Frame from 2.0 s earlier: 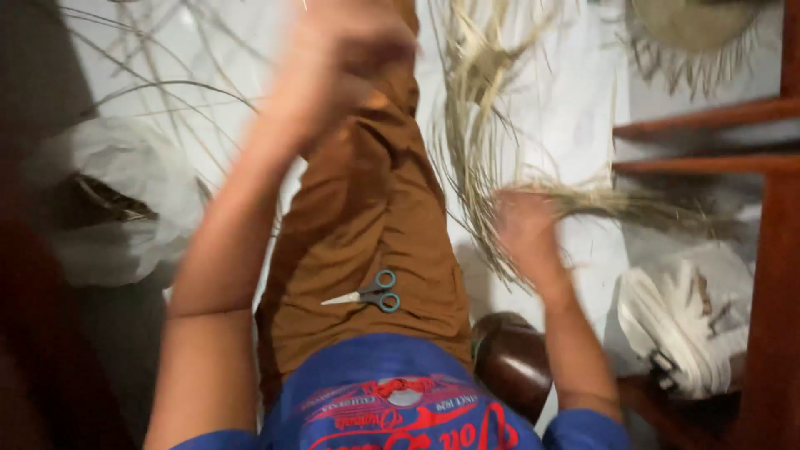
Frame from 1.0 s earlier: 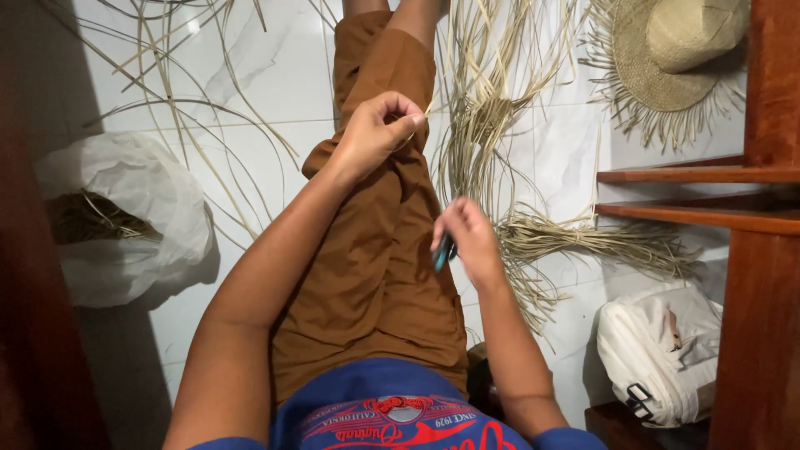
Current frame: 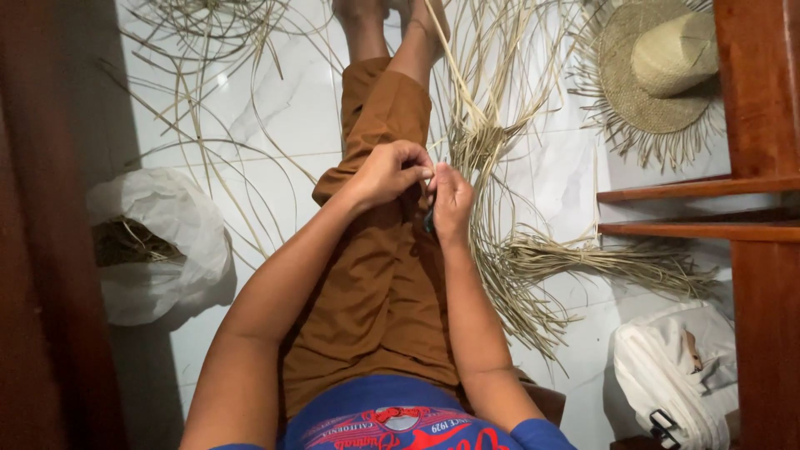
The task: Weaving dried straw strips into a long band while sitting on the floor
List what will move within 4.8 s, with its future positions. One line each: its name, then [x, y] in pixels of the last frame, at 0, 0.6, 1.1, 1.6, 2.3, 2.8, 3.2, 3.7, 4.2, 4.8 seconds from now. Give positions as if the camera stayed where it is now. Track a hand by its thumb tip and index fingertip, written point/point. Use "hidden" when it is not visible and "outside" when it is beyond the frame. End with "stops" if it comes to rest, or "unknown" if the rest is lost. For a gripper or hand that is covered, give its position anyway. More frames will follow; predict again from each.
teal-handled scissors: [431, 210] [496, 237] [674, 306] [489, 238] [492, 292] [449, 313] [433, 285] [422, 285] [576, 303] [416, 255]
single dried straw strip: [431, 169] [429, 154] [416, 201] [402, 254] [362, 264] [321, 254] [324, 258] [338, 245] [329, 138] [388, 204]
left hand: [430, 176]/[430, 171] [358, 123]/[357, 119] [163, 62]/[166, 61] [385, 239]/[389, 227] [404, 252]/[403, 249] [408, 244]/[405, 248] [427, 261]/[427, 255] [408, 238]/[407, 233] [242, 122]/[241, 123] [410, 222]/[409, 216]
right hand: [443, 162]/[429, 188] [533, 192]/[501, 215] [745, 298]/[687, 294] [478, 199]/[491, 214] [496, 248]/[490, 259] [430, 287]/[438, 307] [435, 246]/[426, 270] [432, 242]/[414, 270] [623, 278]/[579, 287] [416, 208]/[405, 230]

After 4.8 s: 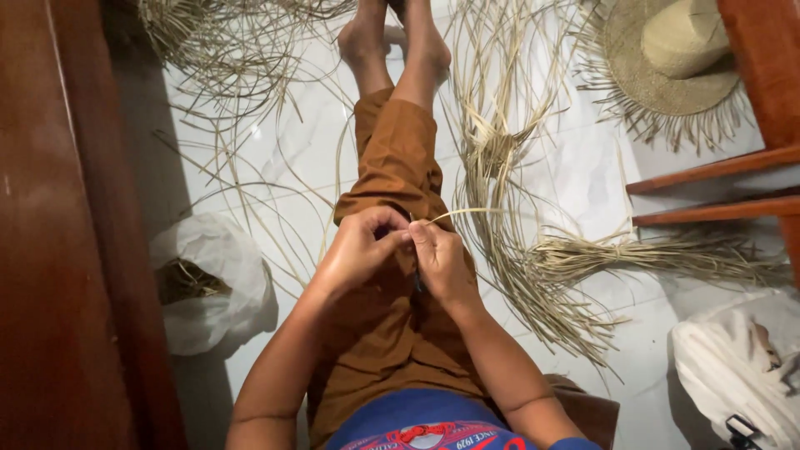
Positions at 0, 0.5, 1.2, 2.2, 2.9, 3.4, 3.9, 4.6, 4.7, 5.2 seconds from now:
teal-handled scissors: [418, 269] [513, 283] [427, 260] [626, 282] [427, 267] [514, 268] [485, 275] [424, 271] [437, 273] [641, 280]
single dried straw strip: [388, 225] [397, 199] [397, 210] [235, 169] [408, 222] [391, 194] [382, 136] [415, 226] [405, 221] [361, 186]
left hand: [409, 240]/[408, 234] [327, 187]/[326, 183] [414, 218]/[411, 208] [222, 166]/[219, 162] [421, 242]/[417, 231] [341, 191]/[340, 182] [334, 154]/[332, 156] [415, 226]/[415, 223] [394, 214]/[394, 215] [251, 184]/[253, 184]
right hand: [413, 225]/[408, 247] [546, 219]/[518, 257] [417, 223]/[414, 229] [702, 261]/[658, 270] [417, 221]/[411, 249] [545, 206]/[512, 246] [505, 219]/[488, 239] [428, 221]/[417, 251] [446, 221]/[429, 256] [725, 261]/[665, 269]

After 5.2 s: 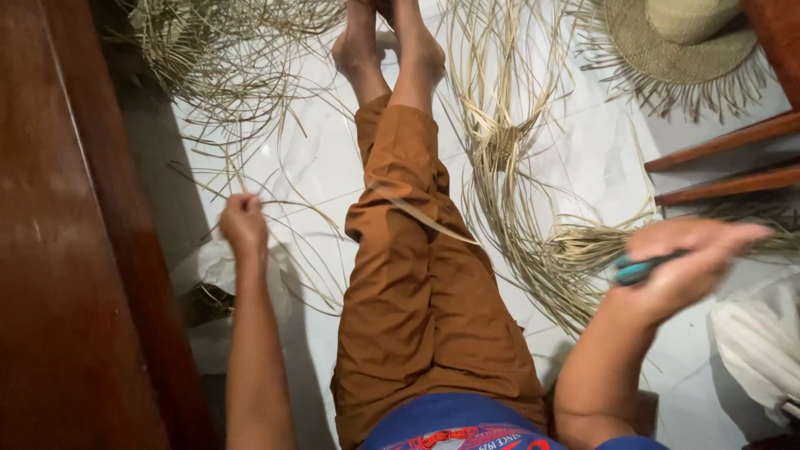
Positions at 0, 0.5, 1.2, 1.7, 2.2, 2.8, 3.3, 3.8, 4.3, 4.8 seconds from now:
teal-handled scissors: [650, 265] [433, 276] [556, 260] [443, 277] [432, 278] [608, 263] [441, 288] [486, 279] [638, 252] [457, 288]
single dried straw strip: [365, 190] [411, 230] [410, 201] [390, 193] [411, 226] [350, 195] [419, 245] [412, 230] [251, 215] [439, 236]
left hand: [258, 198]/[260, 198] [422, 242]/[412, 227] [332, 213]/[326, 205] [373, 195]/[372, 197] [413, 233]/[411, 227] [267, 199]/[276, 198] [423, 252]/[410, 242] [401, 242]/[394, 231] [241, 207]/[233, 208] [435, 246]/[430, 245]
right hand: [738, 239]/[676, 251] [422, 221]/[415, 252] [582, 185]/[564, 224] [438, 221]/[425, 243] [418, 223]/[416, 257] [639, 206]/[637, 228] [425, 241]/[424, 257] [483, 213]/[477, 254] [701, 216]/[660, 220] [435, 232]/[430, 263]

